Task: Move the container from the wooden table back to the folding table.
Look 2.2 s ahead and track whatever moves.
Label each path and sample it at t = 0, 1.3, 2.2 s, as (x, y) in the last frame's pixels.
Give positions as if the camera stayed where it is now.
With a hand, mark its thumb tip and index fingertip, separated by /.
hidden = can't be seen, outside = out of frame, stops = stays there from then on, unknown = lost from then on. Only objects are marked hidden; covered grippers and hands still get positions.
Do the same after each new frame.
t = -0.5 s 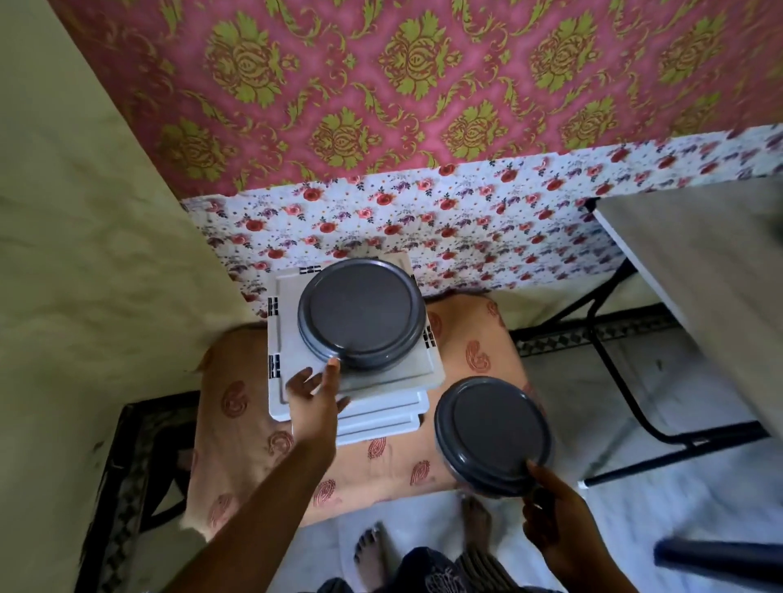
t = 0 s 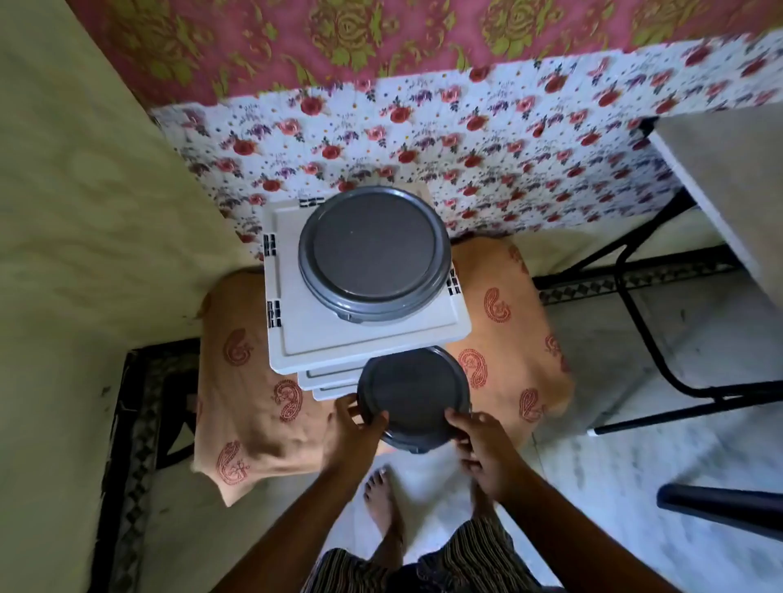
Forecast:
round dark gray lidded container: (414, 396) (391, 360) (391, 360)
left hand: (392, 411)/(367, 400) (322, 404)/(278, 383) (304, 369)/(265, 333)
right hand: (443, 412)/(463, 425) (437, 404)/(431, 397) (294, 308)/(288, 296)

